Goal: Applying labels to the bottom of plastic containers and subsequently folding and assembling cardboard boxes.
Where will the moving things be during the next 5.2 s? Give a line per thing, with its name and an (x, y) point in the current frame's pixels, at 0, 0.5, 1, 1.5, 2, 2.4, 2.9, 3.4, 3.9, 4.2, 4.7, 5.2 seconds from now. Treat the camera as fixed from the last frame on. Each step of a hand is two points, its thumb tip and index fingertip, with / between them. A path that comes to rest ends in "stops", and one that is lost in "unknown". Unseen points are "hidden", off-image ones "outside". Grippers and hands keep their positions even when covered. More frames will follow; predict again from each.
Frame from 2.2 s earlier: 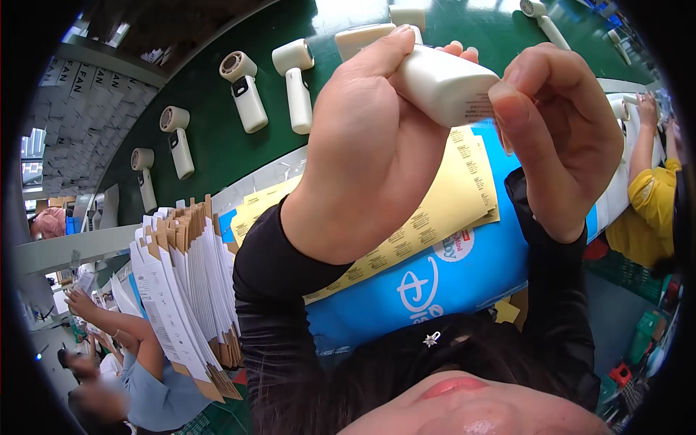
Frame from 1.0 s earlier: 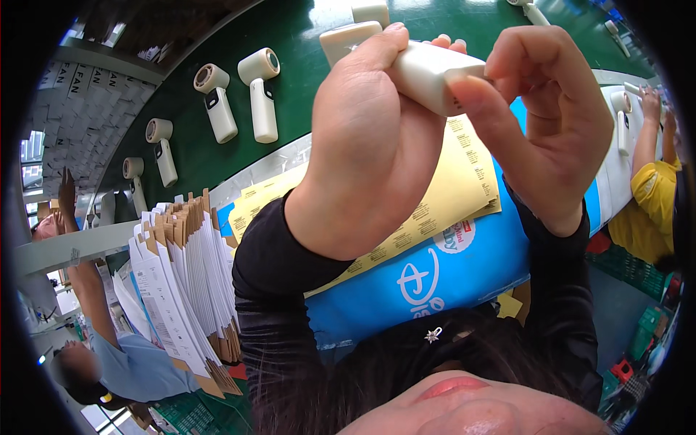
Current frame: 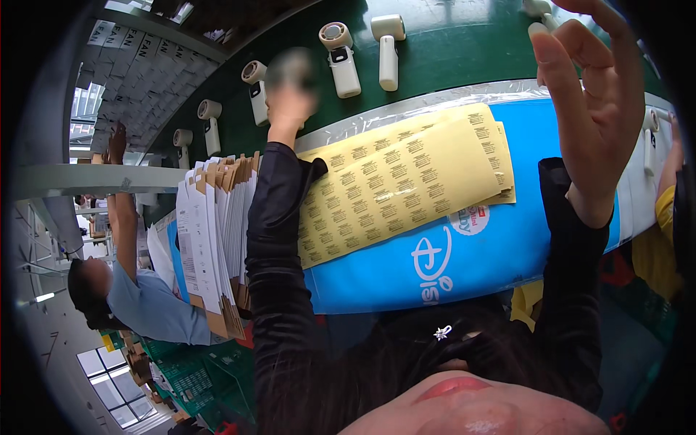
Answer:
white handheld mini fan: (291, 74) (371, 80) (404, 84) (400, 81) outside (351, 18) (358, 30) (367, 36) (336, 41) (348, 18) (322, 73) (322, 73)
white handheld mini fan: (387, 52) (387, 52) (387, 52) (387, 52) (387, 52) (387, 52) (387, 52) (387, 52) (387, 52) (387, 52) (275, 86) (412, 77)
clear printed label: hidden hidden hidden (468, 139) (472, 15) (440, 54) (432, 57) (430, 56) (451, 46) hidden hidden hidden
left hand: (303, 88)/(287, 87) (380, 41)/(375, 42) (440, 86)/(426, 83) (440, 85)/(426, 82) outside (392, 16)/(440, 27) (385, 19)/(435, 28) (386, 20)/(431, 32) (395, 9)/(425, 14) (374, 15)/(385, 16) (291, 99)/(268, 91) (409, 33)/(412, 34)
right hand: (531, 51)/(544, 4) (494, 145)/(492, 129) (476, 132)/(474, 130) (475, 145)/(478, 135) (480, 57)/(491, 1) (446, 52)/(447, 21) (438, 47)/(442, 22) (434, 49)/(441, 25) (443, 38)/outside (488, 0)/outside unknown

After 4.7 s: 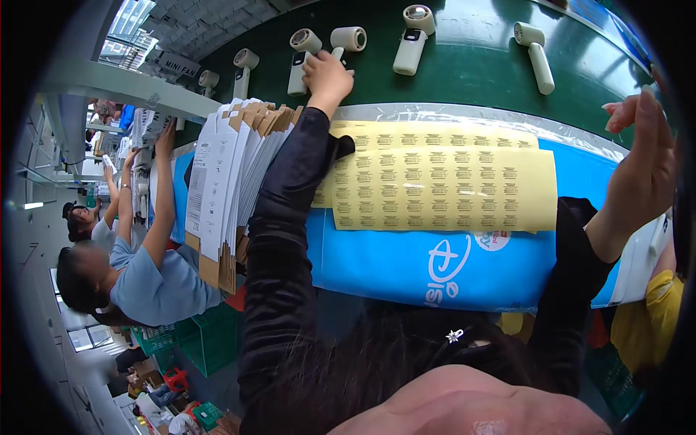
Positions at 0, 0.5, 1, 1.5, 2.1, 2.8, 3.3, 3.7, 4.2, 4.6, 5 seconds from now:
white handheld mini fan: (341, 49) (499, 83) (520, 109) (511, 103) (498, 44) (505, 62) (508, 66) (509, 66) (501, 65) (487, 36) (476, 51)
clear printed label: hidden hidden hidden (510, 179) (539, 84) (526, 88) (522, 88) (521, 87) (537, 91) hidden hidden
left hand: (348, 67)/(328, 51) (496, 49)/(496, 50) (531, 105)/(523, 99) (525, 105)/(518, 98) (490, 18)/(504, 31) (499, 39)/(516, 54) (513, 47)/(522, 49) (514, 50)/(523, 53) (515, 55)/(523, 63) (498, 40)/(493, 33) (471, 55)/(460, 20)

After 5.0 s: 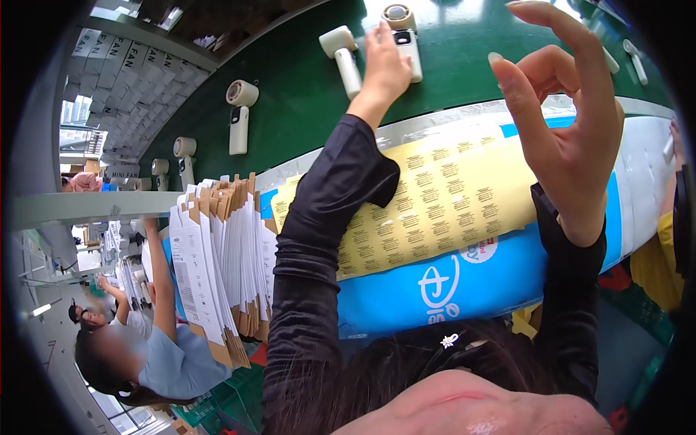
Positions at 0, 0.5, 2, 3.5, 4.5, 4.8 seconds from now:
white handheld mini fan: (344, 60) (359, 70) (411, 16) (426, 67) stops
clear printed label: hidden hidden (536, 47) (471, 79) stops
left hand: (404, 56)/(381, 23) (349, 52)/(347, 49) (410, 14)/(426, 24) (430, 31)/(453, 25) (430, 28)/(453, 21) (427, 26)/(452, 20)
right hand: (508, 76)/(518, 34) (497, 177)/(494, 167) (544, 60)/(561, 5) (496, 71)/(487, 33) (497, 76)/(488, 39) (493, 74)/(484, 38)

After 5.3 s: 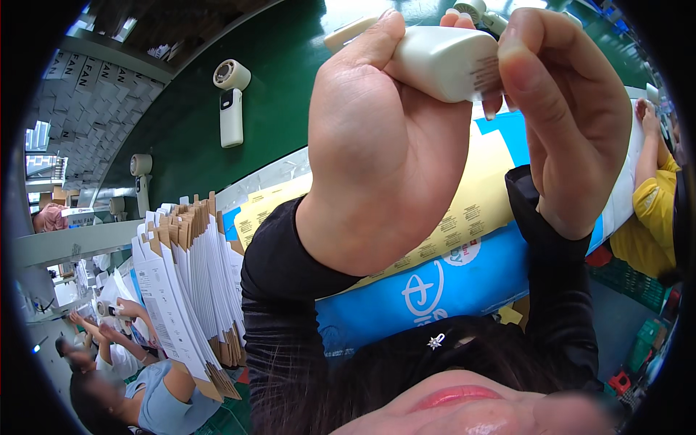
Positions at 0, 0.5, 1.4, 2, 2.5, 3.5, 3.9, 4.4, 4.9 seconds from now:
white handheld mini fan: (424, 59) (421, 56) (415, 56) (348, 35) (273, 47) (277, 91) stops
white handheld mini fan: (478, 13) (478, 13) (478, 13) (478, 13) (478, 13) (488, 66) (497, 138) (490, 126) (483, 60)
clear printed label: (486, 75) (475, 75) (477, 68) (357, 52) hidden hidden hidden hidden hidden
left hand: (400, 9)/(419, 5) (404, 8)/(427, 3) (402, 19)/(432, 15) (332, 0)/(353, 1) (277, 42)/(277, 50) (419, 32)/(434, 31) (476, 78)/(478, 76) (477, 83)/(479, 80) (462, 60)/(457, 52)
right hand: (505, 66)/(497, 26) (517, 79)/(499, 21) (471, 60)/(482, 23) (469, 3)/(472, 1) outside (477, 69)/(473, 54) (485, 214)/(484, 207) (480, 217)/(478, 211) (511, 211)/(528, 183)

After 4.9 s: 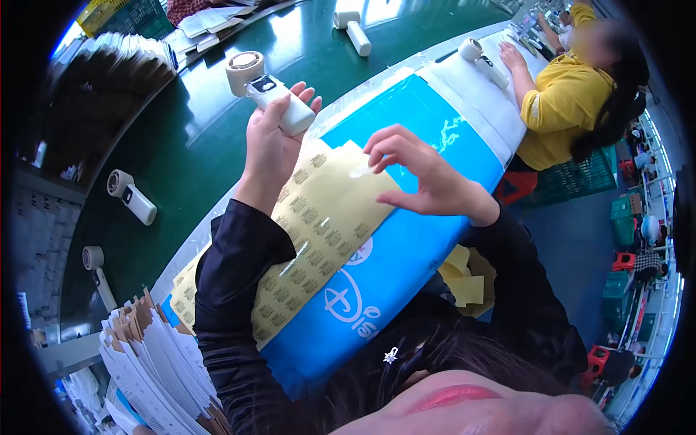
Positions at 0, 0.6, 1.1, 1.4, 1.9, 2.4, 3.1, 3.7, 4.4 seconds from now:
white handheld mini fan: (272, 94) (221, 109) (215, 121) (215, 123) (213, 126) (218, 111) (163, 125) (150, 152) (150, 152)
white handheld mini fan: (352, 30) (352, 30) (352, 30) (352, 30) hidden hidden (304, 48) (189, 106) (253, 152)
clear printed label: (360, 169) (247, 96) (241, 116) (239, 118) (241, 120) (254, 113) hidden hidden hidden
yellow label sheet: (318, 234) (318, 234) (318, 234) (318, 234) (318, 234) (318, 234) (318, 234) (318, 234) (304, 225)
left hand: (282, 97)/(284, 91) (196, 95)/(236, 80) (194, 101)/(240, 86) (208, 91)/(236, 79) (214, 89)/(232, 73) (207, 88)/(240, 89) (174, 130)/(159, 131) (175, 87)/(199, 80) (256, 140)/(261, 134)
right hand: (372, 194)/(367, 163) (242, 102)/(240, 63) (241, 109)/(239, 87) (232, 108)/(245, 85) (232, 105)/(254, 91) (246, 99)/(267, 83) (310, 66)/(316, 43) (294, 141)/(282, 115) (307, 139)/(295, 124)

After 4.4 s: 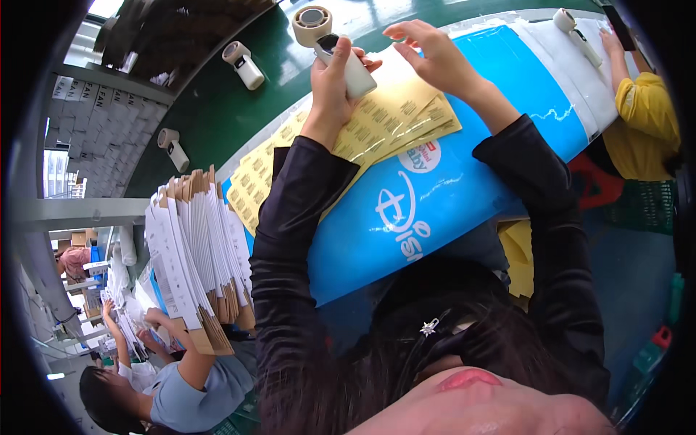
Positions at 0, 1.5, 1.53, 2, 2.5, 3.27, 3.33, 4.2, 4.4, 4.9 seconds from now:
white handheld mini fan: (339, 54) outside outside outside (314, 1) (312, 2) (312, 2) (288, 2) (275, 10) outside
clear printed label: hidden outside outside outside outside outside outside (291, 27) hidden hidden
yellow label sheet: (375, 122) (377, 99) stops
left hand: (341, 40)/(349, 42) outside outside outside outside outside outside (279, 2)/outside (295, 20)/(299, 19) (287, 65)/(267, 49)
right hand: (392, 52)/(381, 38) outside outside outside outside outside outside outside (330, 2)/(336, 0) (331, 1)/(331, 10)

